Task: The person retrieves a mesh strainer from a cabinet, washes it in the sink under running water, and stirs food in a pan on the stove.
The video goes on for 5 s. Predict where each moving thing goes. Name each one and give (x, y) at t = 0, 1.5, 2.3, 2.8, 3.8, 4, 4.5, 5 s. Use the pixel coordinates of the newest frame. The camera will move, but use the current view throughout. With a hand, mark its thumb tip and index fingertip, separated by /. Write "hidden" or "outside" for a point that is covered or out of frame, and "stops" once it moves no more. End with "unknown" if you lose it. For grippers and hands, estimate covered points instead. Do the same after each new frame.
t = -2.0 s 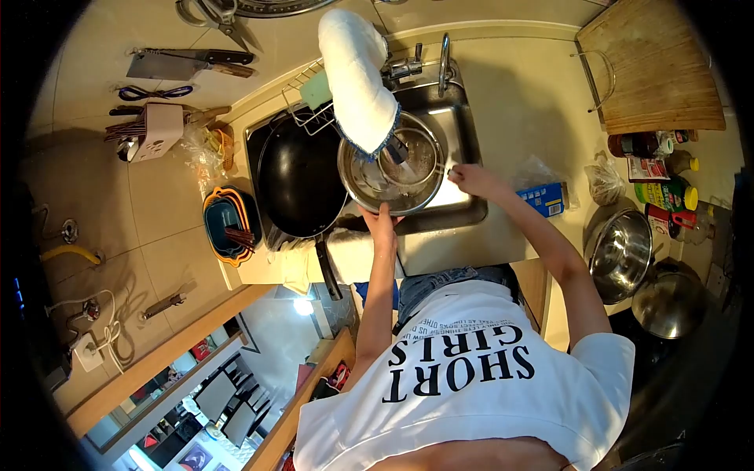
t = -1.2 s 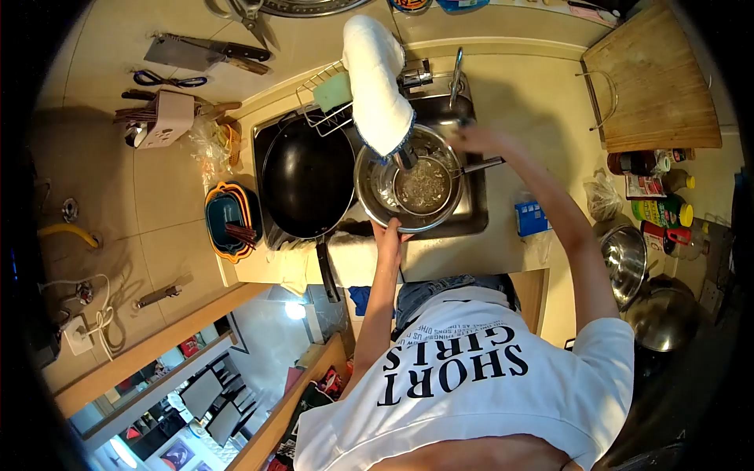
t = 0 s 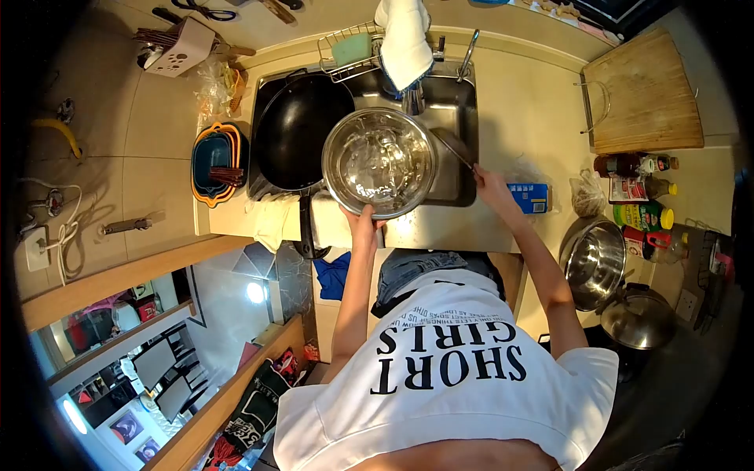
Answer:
small steel bowl: (379, 162) (416, 153) (538, 123) (546, 120) stops
mesh strainer with handle: (452, 146) (427, 210) (517, 221) (585, 277) (579, 271) stops
metal spatula with wooden handle: hidden hidden (574, 402) (574, 402) (566, 404) (559, 401) (570, 432) (553, 454)
left hand: (371, 206)/(345, 192) (385, 199)/(390, 197) (501, 132)/(501, 133) (516, 127)/(513, 137) (553, 414)/(549, 417) outside outside outside
right hand: (476, 177)/(473, 159) (470, 221)/(464, 203) (528, 287)/(539, 267) (565, 307)/(558, 304) (536, 415)/(549, 424) (527, 417)/(541, 421) (540, 452)/(551, 449) outside

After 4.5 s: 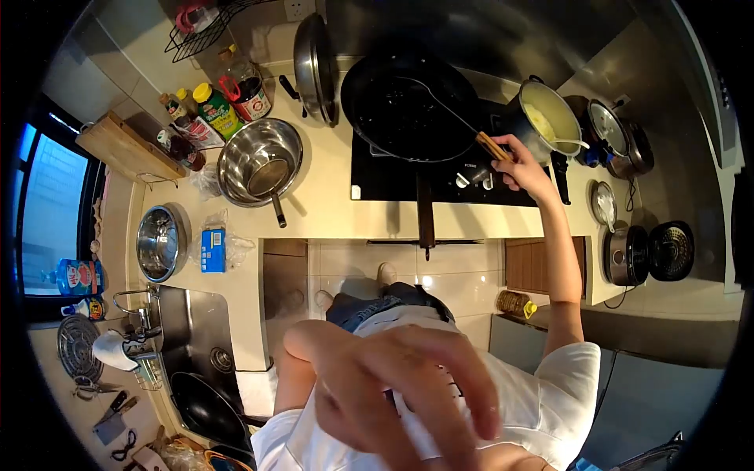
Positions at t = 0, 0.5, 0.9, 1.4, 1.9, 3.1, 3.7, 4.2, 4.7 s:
metal spatula with wooden handle: (461, 119) (490, 143) (479, 159) (449, 152) (438, 133) (431, 88) (430, 123) (437, 143) (465, 139)
left hand: (400, 445)/outside outside (414, 306)/(446, 265) (433, 240)/(430, 229) (434, 245)/(431, 236) stops
right hand: (496, 163)/(493, 142) (538, 187)/(531, 162) (525, 190)/(518, 169) (480, 176)/(476, 159) (461, 154)/(455, 142) (451, 107)/(447, 95) (452, 150)/(449, 139) (467, 168)/(465, 164) (507, 172)/(499, 152)

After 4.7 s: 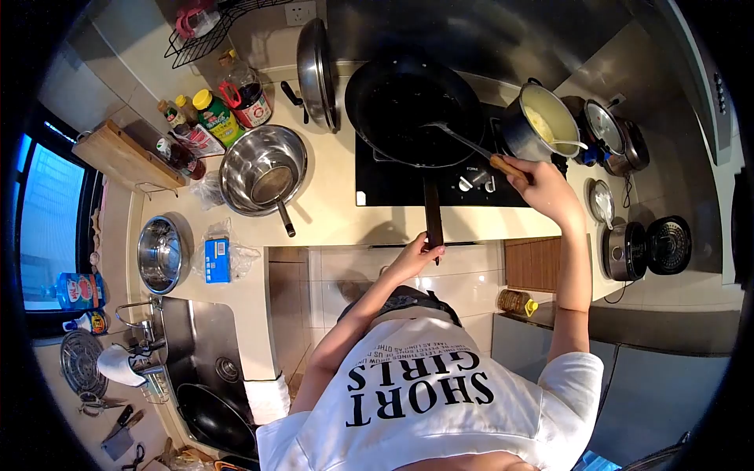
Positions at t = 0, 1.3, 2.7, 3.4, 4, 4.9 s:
metal spatula with wooden handle: (474, 146) (439, 125) (446, 139) (467, 146) (468, 144) (469, 133)
right hand: (516, 179)/(508, 159) (460, 150)/(456, 145) (470, 161)/(470, 159) (504, 156)/(492, 147) (521, 150)/(510, 162) (501, 128)/(496, 126)

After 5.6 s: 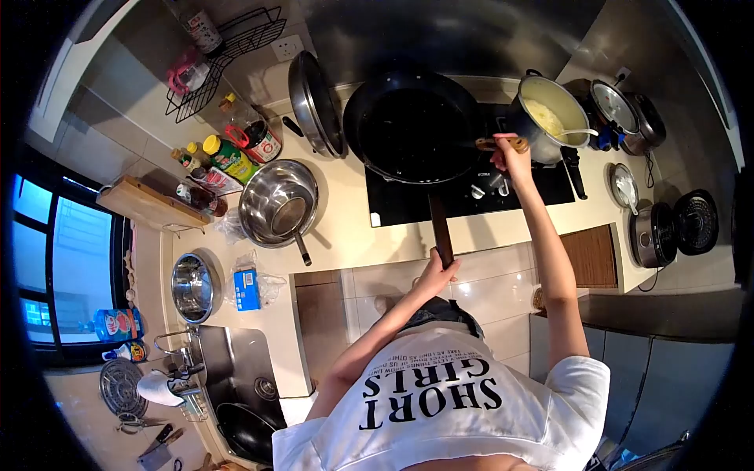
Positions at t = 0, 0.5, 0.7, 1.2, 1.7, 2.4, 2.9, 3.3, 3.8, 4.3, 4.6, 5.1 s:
metal spatula with wooden handle: (464, 145) (459, 134) (450, 137) (465, 143) (470, 143) (483, 125) (448, 146) (458, 140) (470, 136) (467, 134) (473, 120) (465, 126)
left hand: (459, 260)/(445, 256) (459, 261)/(445, 257) (458, 260)/(446, 254) (459, 261)/(444, 255) (458, 259)/(444, 257) (458, 243)/(451, 245) stops
right hand: (500, 138)/(494, 138) (500, 133)/(494, 132) (486, 135)/(480, 134) (502, 134)/(493, 136) (506, 130)/(498, 131) (531, 127)/(523, 125) (487, 147)/(482, 145) (493, 132)/(487, 133) (505, 123)/(499, 126) (505, 117)/(498, 118) (504, 127)/(500, 120) (505, 124)/(501, 123)

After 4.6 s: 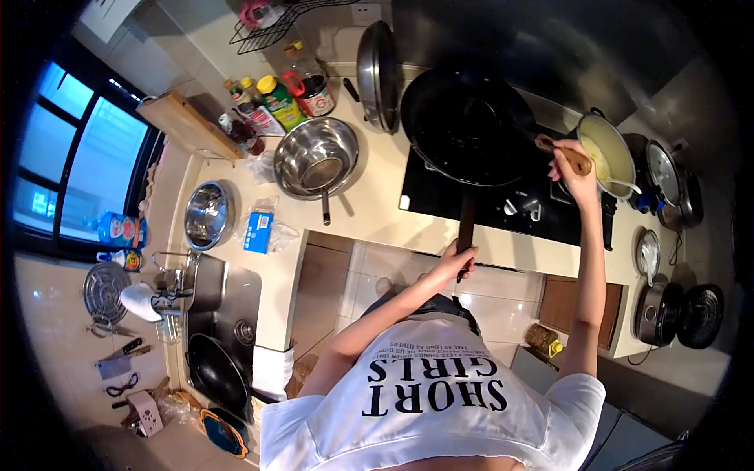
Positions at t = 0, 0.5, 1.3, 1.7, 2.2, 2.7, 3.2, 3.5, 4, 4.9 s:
metal spatula with wooden handle: (529, 135) (518, 141) (512, 140) (526, 141) (524, 137) (523, 141) (541, 135) (555, 130) (559, 136) (575, 144)
right hand: (557, 152)/(555, 144) (557, 151)/(553, 149) (548, 147)/(545, 145) (565, 139)/(559, 139) (556, 137)/(552, 135) (561, 137)/(555, 137) (572, 154)/(571, 146) (595, 172)/(597, 163) (600, 184)/(603, 174) (629, 207)/(625, 194)

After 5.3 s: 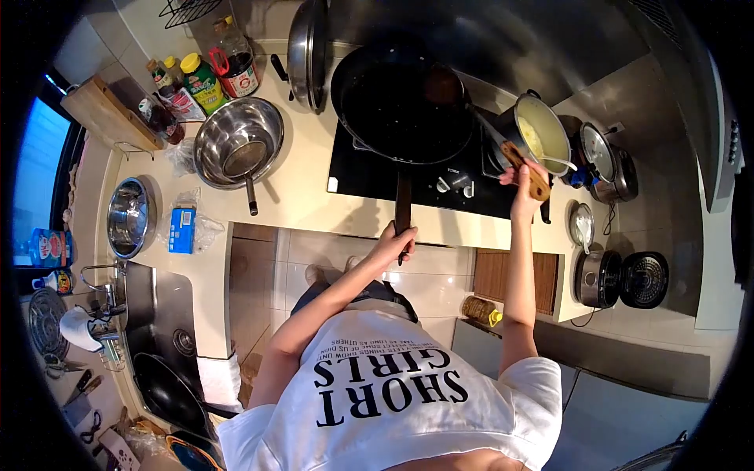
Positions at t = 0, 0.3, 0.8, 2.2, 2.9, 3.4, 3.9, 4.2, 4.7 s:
metal spatula with wooden handle: (490, 130) (482, 124) (464, 112) (459, 162) (424, 161) (414, 133) (417, 112) (427, 107) (434, 158)
right hand: (525, 167)/(526, 159) (507, 152)/(509, 146) (473, 140)/(477, 131) (505, 218)/(490, 199) (451, 205)/(433, 186) (432, 171)/(419, 152) (433, 145)/(420, 128) (452, 145)/(443, 129) (473, 209)/(460, 189)

